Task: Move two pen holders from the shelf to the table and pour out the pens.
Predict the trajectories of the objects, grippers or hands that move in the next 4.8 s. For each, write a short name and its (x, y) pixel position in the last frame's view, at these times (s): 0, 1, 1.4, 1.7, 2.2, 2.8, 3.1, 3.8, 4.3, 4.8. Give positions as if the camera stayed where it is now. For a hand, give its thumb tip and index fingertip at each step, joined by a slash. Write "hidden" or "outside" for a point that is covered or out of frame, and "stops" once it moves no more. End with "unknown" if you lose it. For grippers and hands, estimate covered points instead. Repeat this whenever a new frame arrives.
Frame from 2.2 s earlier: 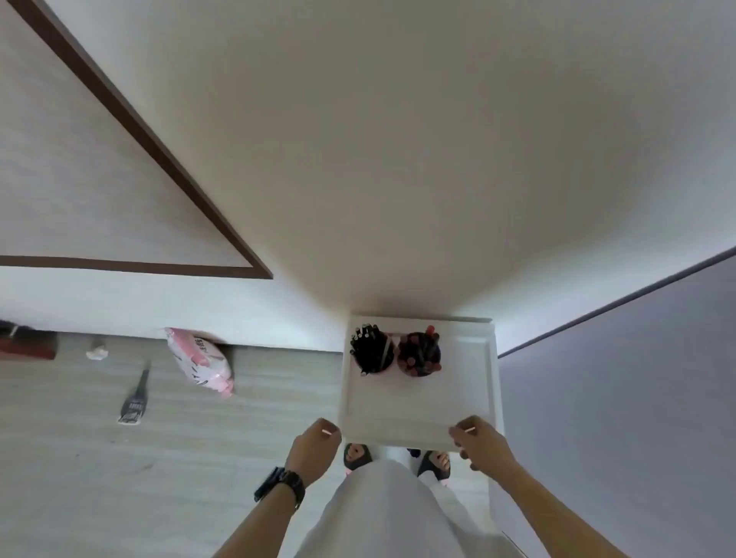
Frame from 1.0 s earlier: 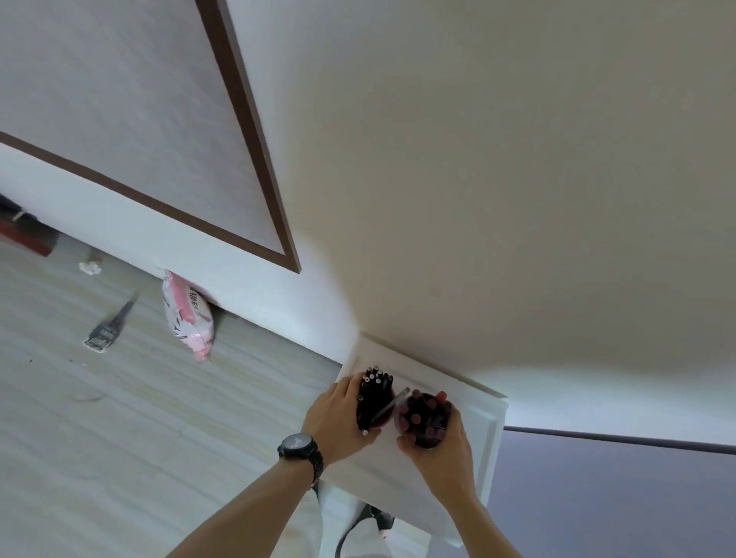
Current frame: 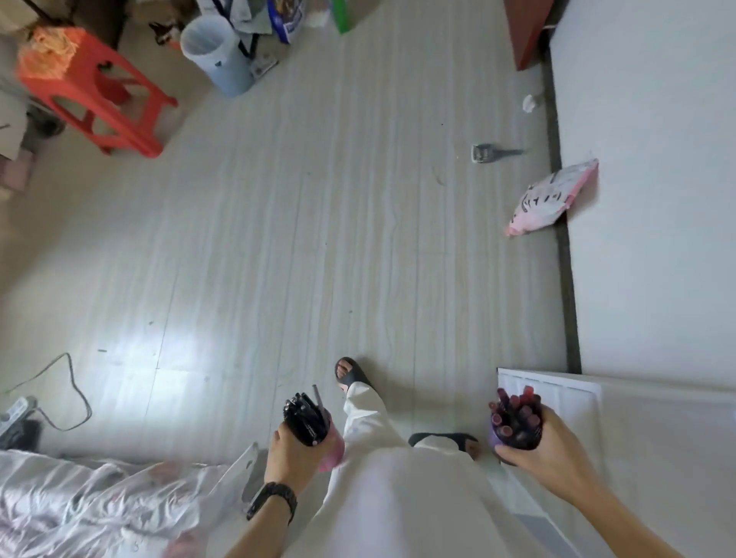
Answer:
pink mesh pen holder: (320, 437) (183, 236) (132, 151) (82, 113) (52, 72) (16, 0) outside outside outside outside
purple mesh pen holder: (513, 428) (284, 165) (213, 89) (179, 75) (131, 22) outside outside outside outside outside
bunch of black pens: (305, 416) (165, 239) (120, 161) (72, 124) (44, 80) (11, 12) outside outside outside outside
bunch of red markers: (516, 412) (290, 150) (218, 78) (189, 64) (145, 14) outside outside outside outside outside
left hand: (340, 430)/(311, 430) (195, 234)/(180, 238) (144, 146)/(131, 155) (98, 115)/(90, 118) (63, 75)/(58, 77) outside/(24, 13) outside outside outside outside
right hand: (496, 447)/(509, 408) (269, 169)/(290, 152) (197, 88)/(216, 77) (164, 76)/(183, 62) (114, 17)/(142, 17) outside outside outside outside outside

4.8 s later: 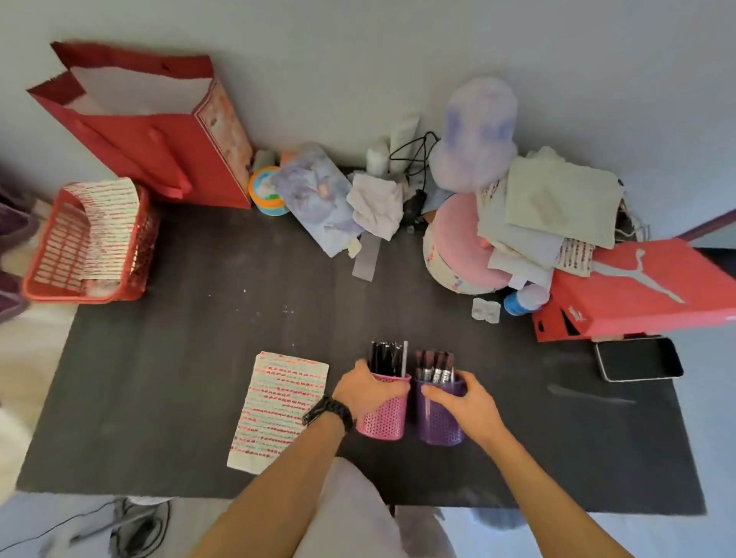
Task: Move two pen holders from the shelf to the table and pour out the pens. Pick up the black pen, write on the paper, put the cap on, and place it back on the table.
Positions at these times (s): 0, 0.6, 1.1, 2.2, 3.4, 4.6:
pink mesh pen holder: (383, 410) (391, 431) (375, 476) (129, 367) (135, 374) (135, 374)
purple mesh pen holder: (440, 412) (447, 420) (449, 484) (187, 364) (189, 372) (189, 372)
bunch of red markers: (436, 367) (440, 344) (446, 366) stops
paper with red and black writing: (277, 411) (277, 411) (277, 411) (277, 411) (287, 448) (266, 475)
black pen: hidden (358, 317) (358, 317) (358, 317) (358, 317) (349, 335)
left hand: (408, 383)/(376, 369) (421, 400)/(363, 381) (400, 449)/(350, 420) (154, 388)/(97, 350) (270, 409)/(270, 376) (263, 417)/(263, 377)
right hand: (423, 391)/(445, 375) (436, 388)/(451, 400) (436, 462)/(457, 453) (176, 393)/(199, 329) (325, 444)/(321, 423) (338, 356)/(338, 349)

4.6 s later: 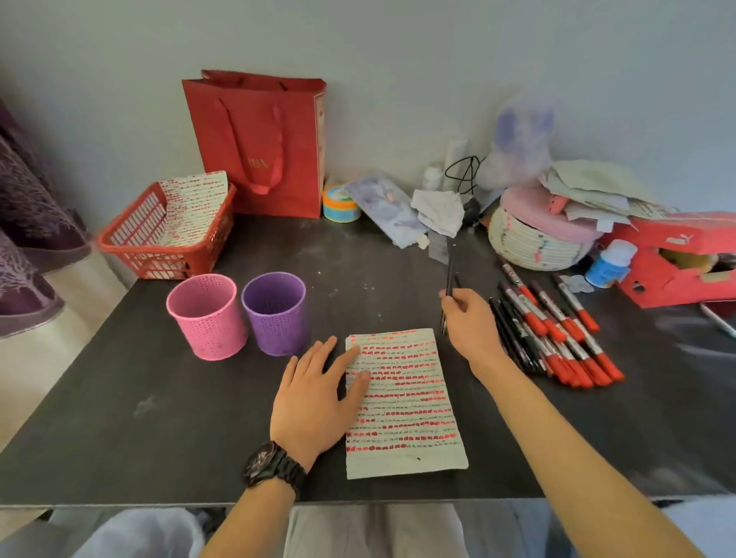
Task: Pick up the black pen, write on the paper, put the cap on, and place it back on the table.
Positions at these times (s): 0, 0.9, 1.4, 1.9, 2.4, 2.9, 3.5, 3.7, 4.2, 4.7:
paper with red and black writing: (401, 402) (401, 402) (401, 402) (401, 402) (425, 397) (419, 393) stops
black pen: (449, 288) (475, 420) (471, 510) (508, 460) (500, 435) (452, 412) (434, 422) stops
left hand: (365, 371)/(354, 337) (428, 427)/(442, 421) (452, 529)/outside (366, 451)/(334, 448) (405, 469)/(381, 429) (387, 459)/(361, 435) (385, 460)/(356, 425) stops
right hand: (446, 297)/(440, 299) (443, 433)/(438, 420) (456, 507)/(438, 519) (505, 452)/(484, 455) (467, 415)/(449, 423) (406, 401)/(410, 418) (395, 405)/(411, 434) (397, 408)/(411, 435) stops

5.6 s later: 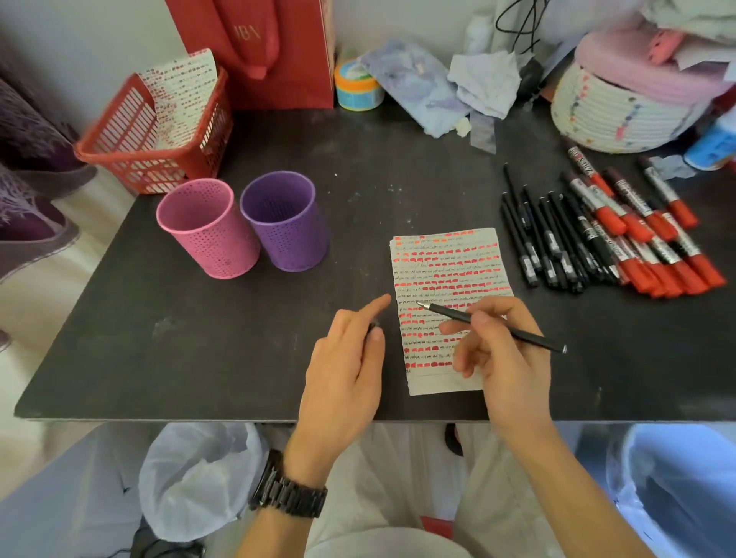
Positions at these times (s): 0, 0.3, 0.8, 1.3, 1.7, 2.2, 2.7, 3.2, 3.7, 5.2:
black pen: (492, 327) (487, 333) (480, 338) (433, 341) (404, 315) (290, 328) stops
black pen: hidden hidden hidden hidden hidden hidden hidden hidden (527, 244) (473, 332)
left hand: (375, 329)/(390, 297) (393, 335)/(394, 321) (396, 339)/(403, 322) (399, 354)/(404, 330) (379, 335)/(382, 322) (286, 348)/(275, 343) (381, 333)/(377, 312) (414, 322)/(414, 288) (412, 320)/(413, 287) (439, 339)/(403, 367)
right hand: (477, 312)/(468, 313) (474, 319)/(470, 325) (471, 327)/(466, 334) (427, 332)/(418, 334) (418, 339)/(411, 333) (424, 341)/(424, 329) (464, 294)/(468, 277) (502, 252)/(525, 257) (529, 253)/(515, 264) (453, 325)/(447, 343)

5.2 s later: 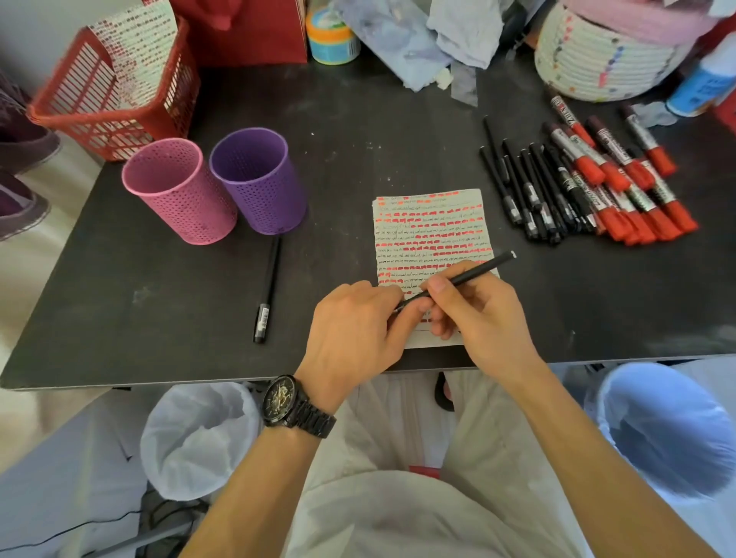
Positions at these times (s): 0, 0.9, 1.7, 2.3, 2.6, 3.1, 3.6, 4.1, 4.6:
black pen: (451, 283) (471, 281) (449, 290) (450, 290) (451, 288) (478, 273) (471, 273) (471, 279) (440, 284)
left hand: (418, 292)/(384, 321) (392, 337)/(384, 315) (394, 339)/(372, 313) (394, 340)/(373, 317) (394, 340)/(372, 319) (377, 323)/(361, 317) (371, 282)/(370, 257) (379, 289)/(387, 273) (387, 290)/(392, 274)
right hand: (431, 277)/(426, 295) (418, 258)/(429, 293) (411, 284)/(423, 309) (414, 284)/(426, 308) (415, 285)/(426, 308) (435, 249)/(441, 287) (453, 257)/(451, 264) (454, 265)/(450, 277) (428, 273)/(429, 278)

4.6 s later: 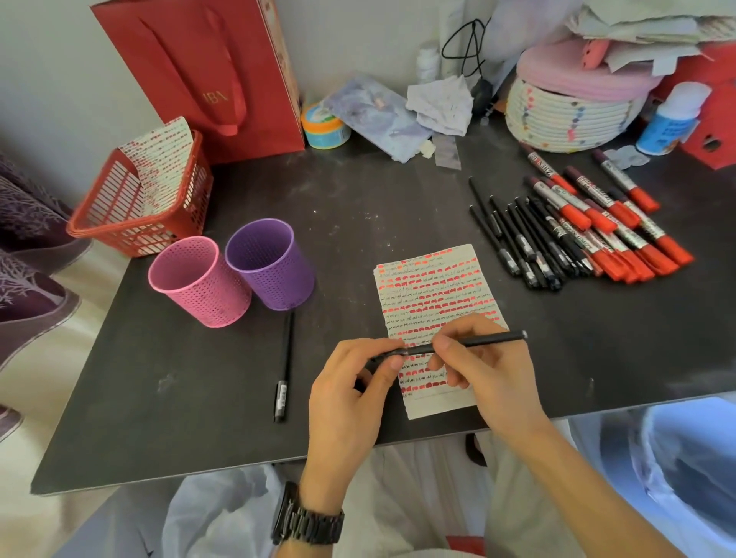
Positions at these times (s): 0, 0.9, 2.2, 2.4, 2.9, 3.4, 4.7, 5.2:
black pen: (449, 345) (234, 359) (274, 370) stops
black pen: (493, 240) (493, 240) (493, 240) (493, 240) (493, 240) (495, 230) (495, 326) (503, 325)
left hand: (398, 358)/(401, 340) (231, 397)/(229, 392) (392, 327)/(386, 292) (393, 325)/(385, 288) (393, 323)/(384, 287) (392, 323)/(383, 286) (444, 353)/(440, 380) (405, 371)/(391, 370)
right hand: (435, 337)/(436, 343) (410, 371)/(404, 357) (411, 352)/(409, 354) (409, 351)/(408, 355) (485, 244)/(490, 241) (492, 237)/(504, 243) (455, 338)/(448, 341) (473, 329)/(473, 336)

